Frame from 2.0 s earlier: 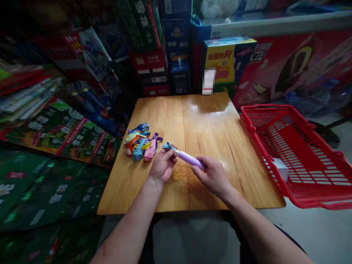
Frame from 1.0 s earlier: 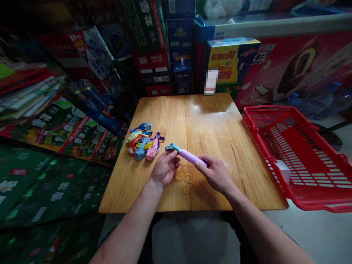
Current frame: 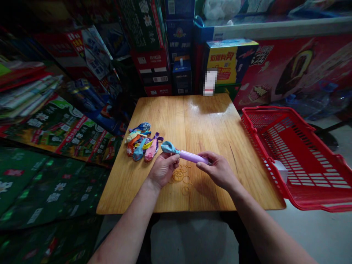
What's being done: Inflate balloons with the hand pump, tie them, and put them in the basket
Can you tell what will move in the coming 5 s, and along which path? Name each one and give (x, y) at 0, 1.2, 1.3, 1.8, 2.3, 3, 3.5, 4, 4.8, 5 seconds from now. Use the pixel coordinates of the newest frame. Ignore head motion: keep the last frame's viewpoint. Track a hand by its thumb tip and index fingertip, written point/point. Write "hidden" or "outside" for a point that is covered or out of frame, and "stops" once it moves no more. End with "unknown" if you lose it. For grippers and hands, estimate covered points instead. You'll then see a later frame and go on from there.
light blue patterned balloon: (168, 148) (158, 149) (157, 148) (157, 149) (144, 145) (139, 147) (151, 150) (155, 147) (154, 146) (150, 144)
purple hand pump: (192, 157) (189, 150) (187, 150) (187, 151) (176, 145) (173, 145) (185, 151) (188, 151) (188, 151) (184, 148)
left hand: (180, 156)/(178, 151) (176, 151)/(174, 147) (173, 148)/(173, 146) (173, 151)/(172, 146) (163, 144)/(164, 140) (159, 143)/(159, 139) (171, 151)/(171, 149) (173, 152)/(173, 148) (171, 150)/(172, 147) (167, 146)/(166, 144)
right hand: (197, 164)/(196, 158) (207, 150)/(206, 150) (206, 150)/(205, 150) (207, 149)/(206, 149) (216, 146)/(216, 144) (214, 147)/(214, 144) (206, 151)/(204, 149) (208, 151)/(207, 150) (209, 151)/(207, 149) (215, 149)/(214, 147)

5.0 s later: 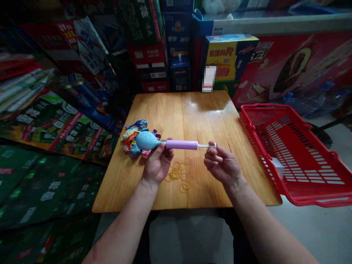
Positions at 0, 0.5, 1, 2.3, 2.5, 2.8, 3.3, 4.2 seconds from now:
light blue patterned balloon: (146, 141) (149, 147) (146, 145) (135, 139) (145, 143) stops
purple hand pump: (182, 144) (184, 148) (181, 148) (172, 143) (180, 148) (177, 146) (180, 148) (180, 148)
left hand: (164, 143)/(164, 140) (171, 149)/(169, 142) (166, 148)/(166, 140) (156, 142)/(157, 137) (166, 147)/(167, 142) (160, 142)/(160, 141) (166, 146)/(165, 142) (162, 144)/(164, 141)
right hand: (213, 145)/(213, 144) (204, 148)/(204, 147) (205, 149)/(203, 148) (208, 147)/(208, 145) (202, 150)/(199, 148) (205, 148)/(204, 146) (200, 150)/(199, 148) (203, 148)/(202, 146)

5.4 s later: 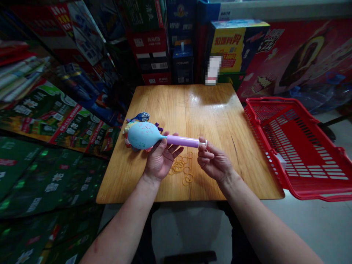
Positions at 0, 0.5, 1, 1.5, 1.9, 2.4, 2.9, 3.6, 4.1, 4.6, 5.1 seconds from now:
light blue patterned balloon: (144, 136) (140, 135) (134, 132) (148, 135) (147, 136) (136, 133) (136, 132) (130, 131) (144, 133) stops
purple hand pump: (183, 142) (178, 139) (173, 135) (185, 141) (186, 142) (176, 138) (175, 136) (171, 135) (182, 142) stops
left hand: (166, 139)/(168, 134) (161, 136)/(163, 131) (158, 134)/(160, 130) (167, 137)/(170, 134) (168, 139)/(171, 135) (160, 135)/(161, 131) (158, 135)/(161, 130) (157, 134)/(159, 131) (164, 137)/(167, 134) stops
right hand: (204, 143)/(201, 140) (209, 142)/(207, 139) (215, 139)/(216, 137) (207, 142)/(207, 140) (205, 143)/(207, 142) (211, 140)/(213, 138) (212, 139)/(213, 137) (214, 139)/(215, 137) (206, 143)/(206, 141) (202, 144)/(202, 142) (205, 143)/(206, 141)

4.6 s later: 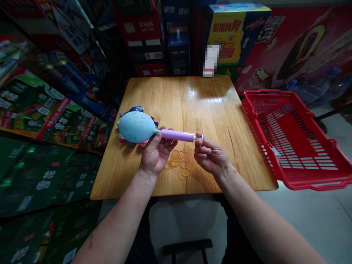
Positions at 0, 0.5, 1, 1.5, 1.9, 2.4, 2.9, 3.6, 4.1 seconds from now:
light blue patterned balloon: (137, 127) (138, 128) (123, 126) (127, 124) (135, 126) (124, 125) (120, 124) (114, 123) (134, 124)
purple hand pump: (178, 136) (179, 137) (167, 130) (170, 132) (178, 135) (169, 132) (166, 130) (162, 128) (176, 135)
left hand: (162, 133)/(164, 130) (160, 133)/(163, 129) (151, 128)/(153, 124) (152, 128)/(155, 125) (160, 133)/(164, 129) (151, 129)/(155, 124) (150, 128)/(153, 124) (147, 128)/(151, 124) (158, 130)/(162, 127)
right hand: (199, 138)/(198, 136) (202, 136)/(202, 135) (209, 133)/(210, 131) (206, 133)/(207, 131) (197, 137)/(197, 135) (204, 134)/(205, 133) (209, 132)/(210, 130) (208, 132)/(209, 130) (204, 135)/(204, 133)

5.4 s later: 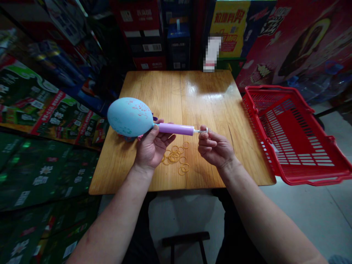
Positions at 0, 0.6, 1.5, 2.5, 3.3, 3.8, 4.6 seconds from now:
light blue patterned balloon: (130, 117) (131, 118) (115, 116) (132, 118) stops
purple hand pump: (176, 129) (177, 131) (164, 124) (178, 131) stops
left hand: (156, 124)/(160, 121) (160, 126)/(163, 123) (148, 122)/(152, 118) (161, 127)/(164, 123) stops
right hand: (204, 129)/(205, 127) (199, 131)/(199, 130) (208, 127)/(210, 126) (198, 131)/(199, 130) stops

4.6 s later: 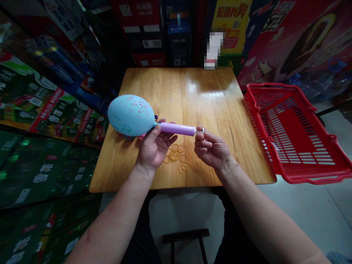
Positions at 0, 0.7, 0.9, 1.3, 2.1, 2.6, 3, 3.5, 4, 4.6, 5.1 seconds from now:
light blue patterned balloon: (131, 115) (131, 116) (112, 113) (129, 116) (129, 113) (131, 115) (118, 115) (125, 114) (129, 115) (130, 117) (122, 115)
purple hand pump: (178, 129) (177, 129) (165, 121) (178, 129) (176, 129) (177, 129) (169, 125) (174, 127) (176, 129) (176, 129) (172, 126)
left hand: (160, 125)/(164, 121) (159, 124)/(163, 121) (148, 120)/(152, 116) (160, 124)/(164, 121) (157, 123)/(161, 120) (160, 125)/(164, 122) (151, 122)/(155, 118) (156, 122)/(160, 119) (160, 125)/(163, 122) (159, 126)/(163, 123) (155, 123)/(159, 119)
right hand: (199, 129)/(200, 128) (201, 129)/(201, 127) (211, 124)/(212, 123) (199, 129)/(199, 128) (201, 128)/(200, 127) (199, 129)/(198, 129) (207, 125)/(208, 124) (205, 126)/(205, 125) (198, 129)/(198, 129) (198, 129)/(198, 129) (205, 125)/(205, 125)

